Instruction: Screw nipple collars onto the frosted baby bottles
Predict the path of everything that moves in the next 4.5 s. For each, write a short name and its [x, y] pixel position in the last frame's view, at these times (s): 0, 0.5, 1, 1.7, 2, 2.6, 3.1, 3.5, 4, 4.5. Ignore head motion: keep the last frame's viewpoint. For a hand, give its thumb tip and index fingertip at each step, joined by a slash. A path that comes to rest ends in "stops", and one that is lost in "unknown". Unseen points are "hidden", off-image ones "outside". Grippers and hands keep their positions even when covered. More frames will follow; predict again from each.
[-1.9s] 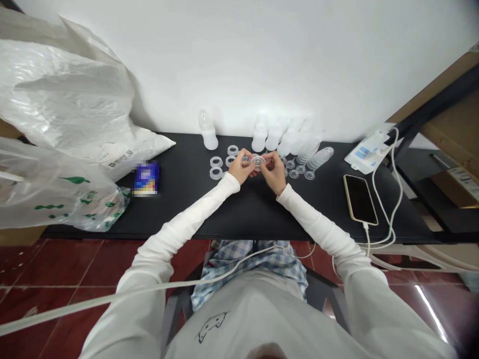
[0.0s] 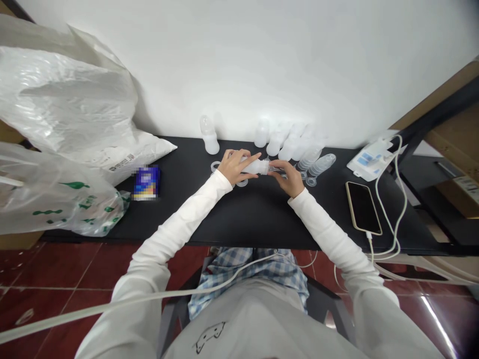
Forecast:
frosted baby bottle: [250, 166] [249, 165] [249, 165] [247, 160] [245, 159] [249, 173] [250, 170] [253, 156] [229, 143] [224, 139]
clear collar with nipple: [267, 168] [268, 168] [267, 171] [265, 163] [262, 160] [265, 173] [268, 171] [270, 155] [232, 133] [222, 126]
clear dome bottle cap: [329, 161] [329, 161] [329, 161] [328, 158] [327, 153] [275, 173] [274, 171] [276, 156] [234, 130] [221, 123]
left hand: [259, 176]/[259, 154] [260, 174]/[262, 157] [258, 171]/[264, 163] [254, 166]/[258, 155] [253, 165]/[255, 151] [256, 179]/[259, 167] [258, 178]/[261, 164] [259, 164]/[261, 149] [236, 148]/[226, 135] [228, 147]/[219, 136]
right hand: [269, 173]/[268, 167] [263, 178]/[266, 159] [266, 170]/[266, 171] [307, 152]/[315, 143] [314, 147]/[321, 142] [267, 178]/[269, 166] [272, 157]/[275, 169] [270, 151]/[271, 148] [267, 158]/[267, 159] [267, 166]/[263, 161]

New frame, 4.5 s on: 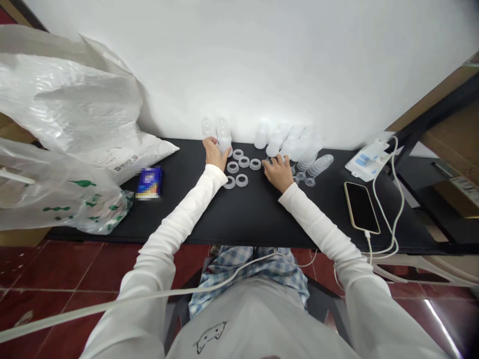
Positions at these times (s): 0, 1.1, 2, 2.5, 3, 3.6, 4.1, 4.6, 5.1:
translucent collar ring: [238, 154] [238, 154] [252, 155] [262, 164] stops
clear silicone nipple: [266, 163] [265, 161] [262, 166] stops
left hand: [229, 148]/[220, 138] [237, 157]/[239, 156] [248, 151]/[246, 155] [262, 166]/[259, 162] [264, 166]/[257, 163] [263, 166]/[258, 165] [261, 169]/[259, 160] [258, 170]/[254, 163] [260, 167]/[256, 163]

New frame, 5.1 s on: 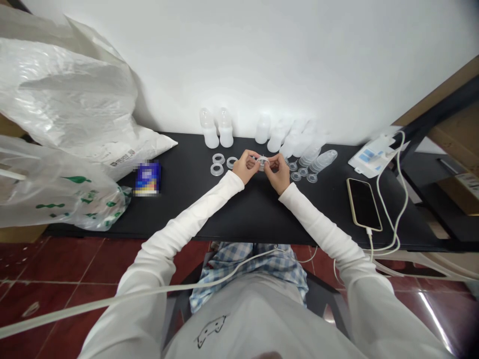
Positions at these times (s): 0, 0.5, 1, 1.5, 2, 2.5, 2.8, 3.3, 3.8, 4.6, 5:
frosted baby bottle: [263, 130] [263, 130] [262, 130] [260, 146] [252, 163] [248, 168] [251, 165] [253, 162] [250, 165] [253, 165] [257, 164]
translucent collar ring: [262, 161] [260, 163] [280, 160] [285, 153] [272, 163] [268, 169] [270, 166] [272, 166] [268, 169] [273, 168] [276, 165]
clear silicone nipple: [262, 165] [261, 162] [286, 160] [292, 156] [279, 163] [274, 170] [277, 166] [279, 167] [275, 170] [279, 168] [282, 165]
left hand: [261, 163]/[257, 159] [261, 164]/[259, 154] [266, 136]/[255, 123] [259, 155]/[257, 139] [252, 153]/[252, 156] [246, 148]/[240, 164] [246, 143]/[247, 159] [249, 149]/[249, 155] [250, 150]/[248, 158] [257, 172]/[257, 158] [257, 173]/[264, 161]
right hand: [264, 161]/[267, 163] [263, 166]/[264, 160] [283, 157]/[287, 157] [287, 157]/[290, 151] [278, 166]/[278, 165] [272, 178]/[270, 177] [279, 170]/[273, 168] [271, 174]/[274, 160] [267, 176]/[269, 167] [270, 173]/[272, 161] [275, 163]/[273, 163]

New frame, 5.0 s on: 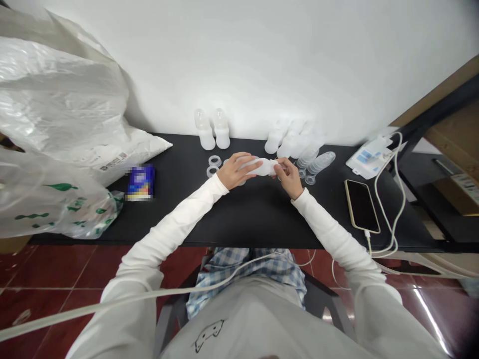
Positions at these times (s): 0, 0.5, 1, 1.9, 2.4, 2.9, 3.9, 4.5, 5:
frosted baby bottle: [254, 167] [245, 158] [245, 161] [252, 171] [257, 152] [251, 146] [241, 138] stops
translucent collar ring: [273, 168] [263, 152] [266, 160] [271, 171] [275, 153] [262, 143] [241, 127] stops
translucent collar ring: [214, 161] [214, 161] [214, 161] [214, 161] [214, 161] [214, 161] [213, 162] [263, 162] [266, 163]
clear silicone nipple: [279, 168] [270, 150] [273, 160] [277, 172] hidden hidden [241, 119] stops
clear silicone nipple: hidden [282, 177] [282, 177] [282, 177] [282, 177] [283, 175] [284, 171] [267, 163] [265, 167]
clear dome bottle cap: [329, 159] [328, 156] [282, 161] [277, 171] [283, 153] [267, 141] [241, 121] stops
left hand: [254, 176]/[261, 164] [248, 166]/[245, 148] [248, 166]/[247, 153] [260, 179]/[257, 160] [263, 164]/[260, 144] unknown
right hand: [273, 165]/[271, 165] [306, 151]/[311, 144] [287, 162]/[290, 152] [273, 152]/[275, 167] [280, 139]/[276, 145] [278, 178]/[277, 178] [287, 169]/[282, 168] [267, 159]/[267, 158] [265, 159]/[271, 156]

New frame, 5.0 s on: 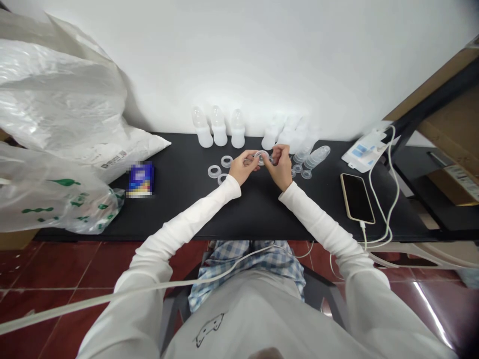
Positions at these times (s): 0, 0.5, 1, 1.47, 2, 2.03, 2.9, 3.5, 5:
frosted baby bottle: [270, 136] [270, 136] [270, 136] [270, 136] [270, 136] [270, 136] [270, 136] [270, 136] [253, 150]
translucent collar ring: [261, 157] [255, 159] [258, 157] [258, 156] [259, 158] [259, 157] [259, 158] [261, 156] [284, 150]
clear silicone nipple: [261, 162] [256, 163] [258, 162] [259, 161] [259, 163] [259, 162] [259, 163] [261, 161] [291, 151]
left hand: [262, 157]/[259, 153] [257, 157]/[256, 156] [260, 157]/[258, 154] [261, 158]/[251, 158] [262, 156]/[251, 160] [261, 155]/[251, 160] [262, 157]/[251, 162] [266, 160]/[254, 157] [256, 161]/[254, 142]
right hand: [261, 154]/[268, 151] [256, 158]/[257, 155] [259, 158]/[263, 156] [259, 161]/[262, 155] [258, 158]/[264, 158] [259, 158]/[264, 157] [260, 156]/[265, 160] [261, 161]/[266, 156] [287, 151]/[291, 146]

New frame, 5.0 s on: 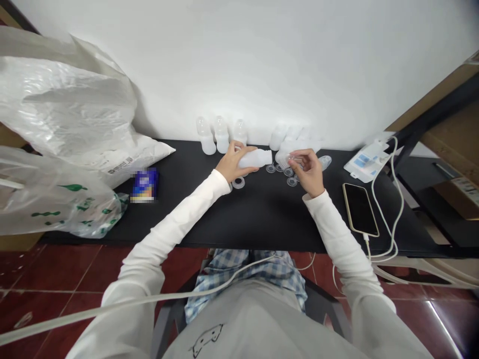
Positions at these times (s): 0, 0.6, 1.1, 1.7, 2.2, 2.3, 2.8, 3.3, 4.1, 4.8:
frosted baby bottle: [254, 159] [247, 169] [250, 164] [249, 168] [227, 159] [226, 159] [233, 168] [231, 178] [230, 162] [201, 148]
translucent collar ring: [284, 161] [268, 164] [270, 166] [267, 170] [243, 157] [242, 156] [254, 164] [253, 176] [249, 161] [197, 138]
clear silicone nipple: [291, 161] [275, 163] [275, 166] [273, 170] [251, 155] [250, 155] [262, 164] [261, 177] [256, 161] [194, 130]
clear dome bottle cap: [326, 162] [326, 162] [326, 162] [326, 162] [325, 162] [327, 161] [265, 163] [262, 178] [256, 161] [193, 133]
left hand: [257, 169]/[255, 150] [254, 158]/[252, 169] [257, 175]/[253, 158] [253, 176]/[256, 161] [234, 169]/[228, 150] [233, 169]/[227, 151] [240, 166]/[240, 163] [243, 159]/[242, 181] [239, 173]/[235, 152] [206, 154]/[192, 146]
right hand: [288, 160]/[292, 155] [274, 168]/[277, 164] [275, 152]/[274, 171] [266, 162]/[269, 177] [316, 159]/[325, 154] [319, 157]/[325, 153] [261, 174]/[260, 162] [252, 177]/[253, 169] [253, 148]/[256, 160] [273, 170]/[272, 170]

